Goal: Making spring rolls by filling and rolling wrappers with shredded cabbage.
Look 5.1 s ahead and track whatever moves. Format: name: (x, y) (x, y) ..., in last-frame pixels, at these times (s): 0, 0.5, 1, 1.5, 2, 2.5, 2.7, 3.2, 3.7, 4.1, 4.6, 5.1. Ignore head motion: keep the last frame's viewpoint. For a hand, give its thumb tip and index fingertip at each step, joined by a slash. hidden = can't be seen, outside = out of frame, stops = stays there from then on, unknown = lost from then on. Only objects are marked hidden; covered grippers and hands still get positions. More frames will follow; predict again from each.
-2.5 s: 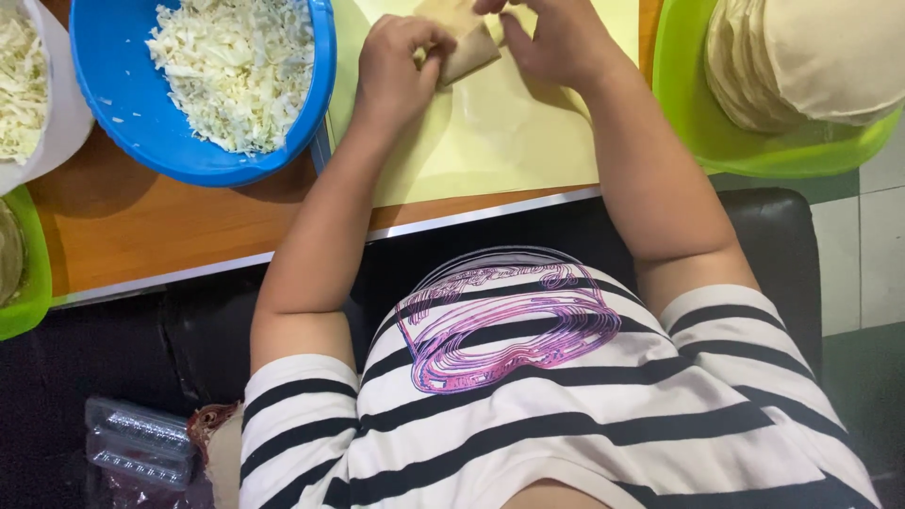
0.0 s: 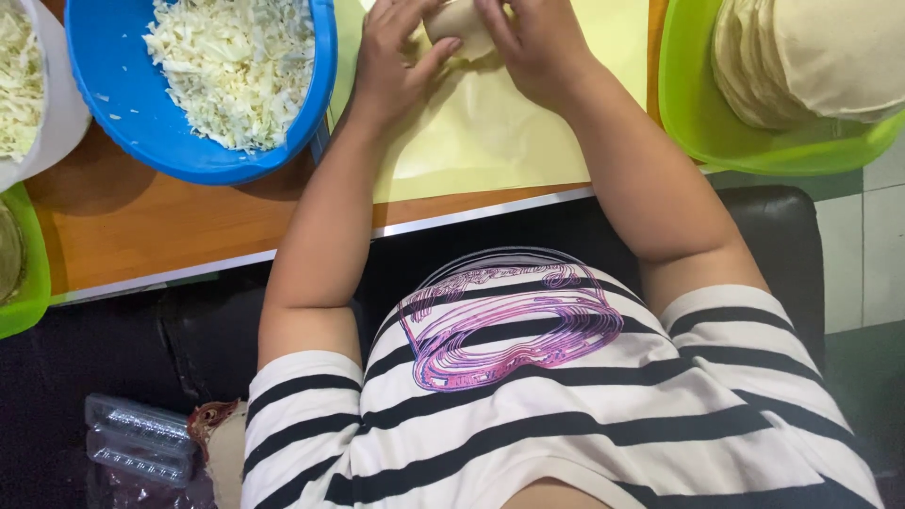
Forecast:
left hand: (457, 49)/(444, 3) (421, 19)/(439, 6) (448, 42)/(450, 5) (440, 36)/(442, 6) (446, 39)/(449, 17) (448, 36)/(452, 10) (445, 37)/(449, 20) (445, 36)/(442, 22) (443, 35)/(443, 24) (449, 44)/(451, 31) (453, 44)/(452, 33) (444, 40)/(442, 26)
right hand: outside/(476, 10) (470, 53)/(457, 12) (477, 26)/(466, 13) (477, 29)/(469, 8) (477, 33)/(474, 14) (472, 32)/(468, 20) (472, 32)/(472, 20) (475, 29)/(480, 22) (473, 32)/(476, 9) (474, 36)/(482, 14) (480, 36)/(486, 9) (480, 26)/(481, 16)

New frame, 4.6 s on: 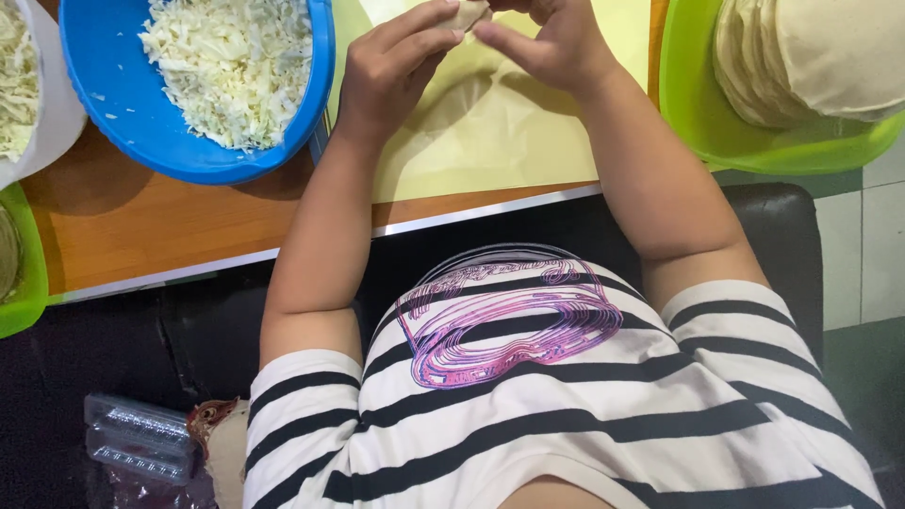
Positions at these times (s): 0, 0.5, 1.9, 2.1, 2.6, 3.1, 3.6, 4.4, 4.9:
pale beige spring roll: (464, 17) (456, 15) (447, 18) (448, 20) (450, 26) (449, 36) (449, 30) (456, 21) (461, 22)
left hand: (454, 41)/(453, 29) (444, 37)/(443, 23) (439, 34)/(453, 14) (443, 34)/(455, 16) (445, 33)/(444, 1) (436, 27)/(440, 13) (456, 62)/(445, 7) (446, 33)/(446, 7) (436, 29)/outside

